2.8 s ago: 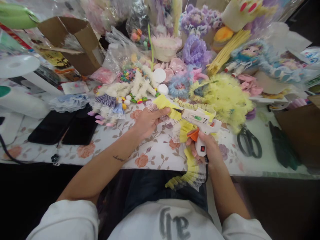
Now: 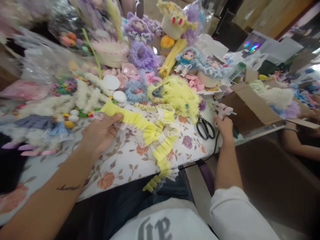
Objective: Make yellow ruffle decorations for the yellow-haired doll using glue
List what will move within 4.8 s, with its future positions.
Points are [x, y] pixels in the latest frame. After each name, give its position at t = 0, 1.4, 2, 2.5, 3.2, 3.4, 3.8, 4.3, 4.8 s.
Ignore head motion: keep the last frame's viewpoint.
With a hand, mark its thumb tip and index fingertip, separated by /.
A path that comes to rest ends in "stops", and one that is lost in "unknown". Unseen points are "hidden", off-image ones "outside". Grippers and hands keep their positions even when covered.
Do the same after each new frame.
yellow ruffled ribbon with white lace: [155, 133] [149, 139] stops
white hot glue gun: [223, 111] [210, 115] stops
left hand: [124, 115]/[116, 111] [127, 125]/[126, 125] [127, 124]/[129, 123] [127, 124]/[130, 123] [128, 125]/[131, 123] [127, 125]/[132, 124] [129, 126]/[132, 125] [130, 128]/[130, 128] [132, 131]/[131, 129]
right hand: [217, 118]/[219, 119] [134, 125]/[138, 128] [135, 124]/[136, 127] [134, 123]/[136, 127] [135, 123]/[134, 127] [134, 123]/[134, 126] [133, 125]/[133, 127] [132, 127]/[135, 128] [130, 129]/[137, 129]

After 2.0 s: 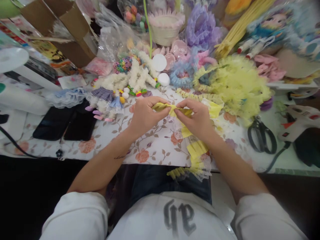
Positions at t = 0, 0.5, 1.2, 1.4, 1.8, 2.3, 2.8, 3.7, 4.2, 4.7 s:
left hand: [169, 108]/[170, 107] [169, 108]/[171, 108] [168, 109]/[172, 108] [168, 109]/[172, 109] [170, 111]/[172, 110] [171, 113]/[170, 113] [172, 116]/[171, 114] [171, 115]/[169, 115] [178, 114]/[165, 115] [176, 112]/[160, 116]
right hand: [176, 110]/[177, 114] [176, 109]/[176, 113] [176, 109]/[174, 113] [175, 109]/[174, 112] [174, 110]/[173, 113] [173, 112]/[175, 114] [171, 114]/[177, 116] [172, 112]/[173, 116] [176, 105]/[180, 111] [177, 105]/[175, 111]

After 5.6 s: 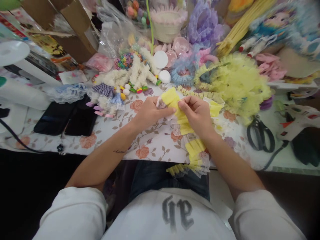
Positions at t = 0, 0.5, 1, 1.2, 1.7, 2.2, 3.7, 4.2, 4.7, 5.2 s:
left hand: [178, 110]/[167, 112] [180, 112]/[177, 101] [177, 106]/[174, 103] [179, 106]/[174, 106] [179, 105]/[171, 111] [179, 108]/[174, 102] [178, 108]/[174, 108] [170, 96]/[173, 98] [173, 101]/[170, 103] [172, 98]/[168, 103]
right hand: [178, 99]/[182, 109] [179, 99]/[180, 106] [177, 101]/[179, 107] [178, 100]/[181, 107] [179, 98]/[183, 106] [180, 98]/[183, 104] [178, 102]/[183, 107] [176, 104]/[180, 110] [177, 104]/[180, 110] [177, 100]/[176, 103]

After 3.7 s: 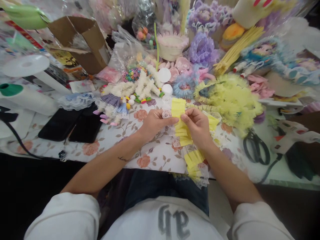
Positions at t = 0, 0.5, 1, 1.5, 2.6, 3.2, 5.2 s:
white hot glue gun: [296, 133] [296, 133] [296, 133] [296, 133] [296, 133] [319, 144] [198, 124]
left hand: [180, 120]/[176, 120] [174, 110]/[176, 111] [176, 113]/[173, 114] [175, 111]/[171, 114] [162, 101]/[162, 101] [171, 111]/[168, 104] unknown
right hand: [181, 114]/[185, 119] [179, 116]/[182, 121] [179, 116]/[181, 121] [180, 112]/[178, 115] [283, 149]/[292, 154] [298, 143]/[299, 155] [188, 134]/[188, 140]

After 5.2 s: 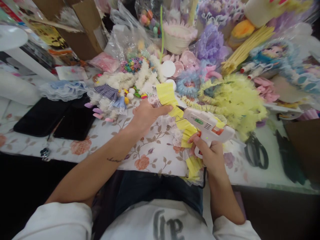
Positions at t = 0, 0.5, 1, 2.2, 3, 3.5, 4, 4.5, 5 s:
yellow ruffled ribbon with white lace: hidden hidden [187, 132] [194, 137] [193, 141] [194, 144] [194, 145] [191, 145] [191, 145]
white hot glue gun: [207, 127] [208, 128] [209, 126] [310, 144] stops
right hand: [193, 136]/[192, 142] [194, 135]/[193, 141] [194, 134]/[191, 135] [292, 139]/[281, 141] [184, 114]/[184, 117] [180, 122]/[179, 124] [181, 119]/[181, 122] stops

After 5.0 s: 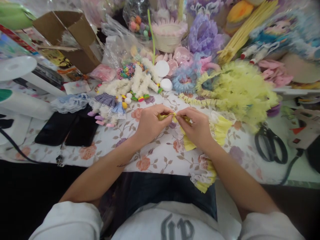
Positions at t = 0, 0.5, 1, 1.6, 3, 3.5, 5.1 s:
left hand: [171, 115]/[173, 117] [171, 117]/[174, 117] [172, 119]/[172, 120] [173, 120]/[172, 121] [178, 121]/[173, 124] [175, 122]/[173, 125] [180, 114]/[175, 116]
right hand: [178, 116]/[175, 120] [178, 116]/[176, 120] [176, 119]/[176, 122] [175, 120]/[176, 123] [176, 116]/[178, 120] [175, 118]/[176, 124] [179, 109]/[181, 114]

